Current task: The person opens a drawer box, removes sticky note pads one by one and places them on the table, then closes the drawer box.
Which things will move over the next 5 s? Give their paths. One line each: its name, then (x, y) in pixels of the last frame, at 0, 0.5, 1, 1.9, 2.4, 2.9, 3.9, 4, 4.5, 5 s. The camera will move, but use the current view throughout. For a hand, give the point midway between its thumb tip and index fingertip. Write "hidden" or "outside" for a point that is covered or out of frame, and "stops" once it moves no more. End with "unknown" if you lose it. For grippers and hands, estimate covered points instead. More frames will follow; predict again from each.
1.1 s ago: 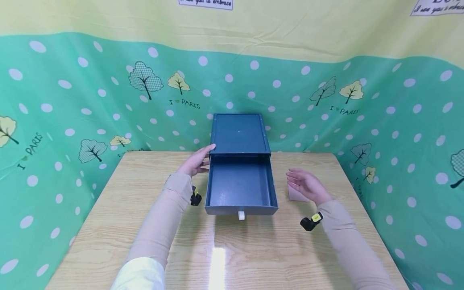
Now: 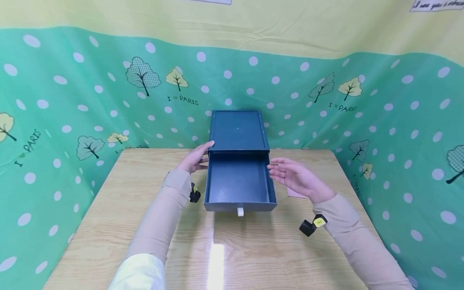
right hand: (273, 164) (256, 184) (247, 211) (238, 223) (233, 224) (231, 222) (231, 221) (231, 220) (231, 218) (231, 213)

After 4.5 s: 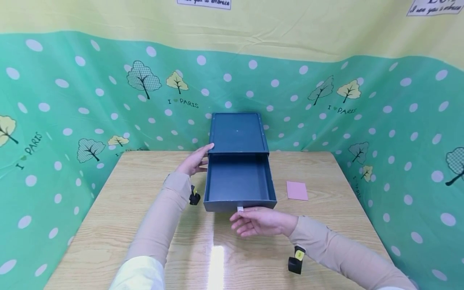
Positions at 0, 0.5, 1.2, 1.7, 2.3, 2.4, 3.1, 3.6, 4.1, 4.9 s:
dark blue drawer with white tab handle: (240, 184) (240, 182) (239, 181) (239, 180) (240, 178) (240, 179) (240, 177) stops
right hand: (231, 220) (231, 215) (230, 210) (230, 208) (231, 205) (232, 205) (231, 203) (231, 201) (231, 198) (232, 195)

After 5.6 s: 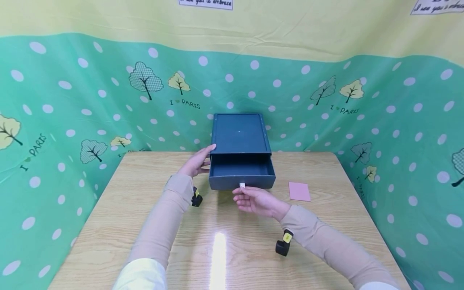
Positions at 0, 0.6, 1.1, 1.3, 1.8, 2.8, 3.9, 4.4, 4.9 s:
right hand: (234, 192) (234, 189) (234, 186) (234, 185) (234, 184) (234, 180) (233, 174) (233, 172) (233, 170)

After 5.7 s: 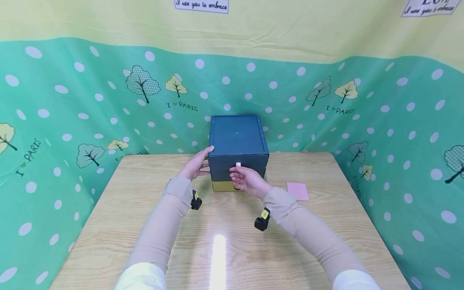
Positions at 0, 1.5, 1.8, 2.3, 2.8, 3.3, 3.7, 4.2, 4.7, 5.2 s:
dark blue drawer with black loop handle: (228, 176) (228, 176) (228, 176) (228, 176) (228, 176) (228, 176) (228, 176) (240, 175) stops
right hand: (230, 169) (235, 173) (235, 180) (237, 188) (240, 187) (237, 182) (234, 180) stops

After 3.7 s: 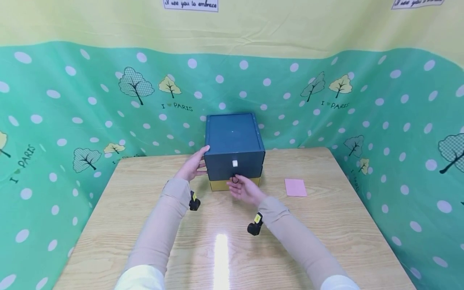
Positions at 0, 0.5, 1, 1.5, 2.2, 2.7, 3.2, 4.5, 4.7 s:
right hand: (230, 179) (229, 178) (229, 178) (229, 180) (228, 180) (228, 181) (228, 183) (229, 188) (230, 189)

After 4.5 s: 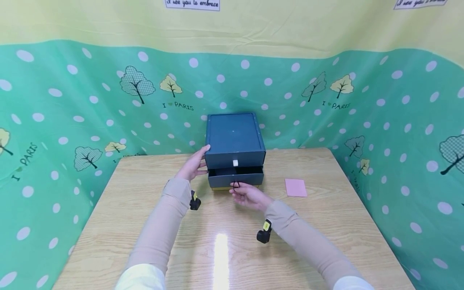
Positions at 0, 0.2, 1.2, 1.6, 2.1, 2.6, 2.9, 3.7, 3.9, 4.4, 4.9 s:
dark blue drawer with black loop handle: (236, 177) (235, 178) (236, 180) (237, 180) (236, 181) (237, 182) (236, 183) (237, 184) stops
right hand: (230, 188) (230, 189) (230, 192) (230, 194) (231, 196) (230, 198) (231, 199) (231, 202) (231, 202) (232, 204) (232, 207)

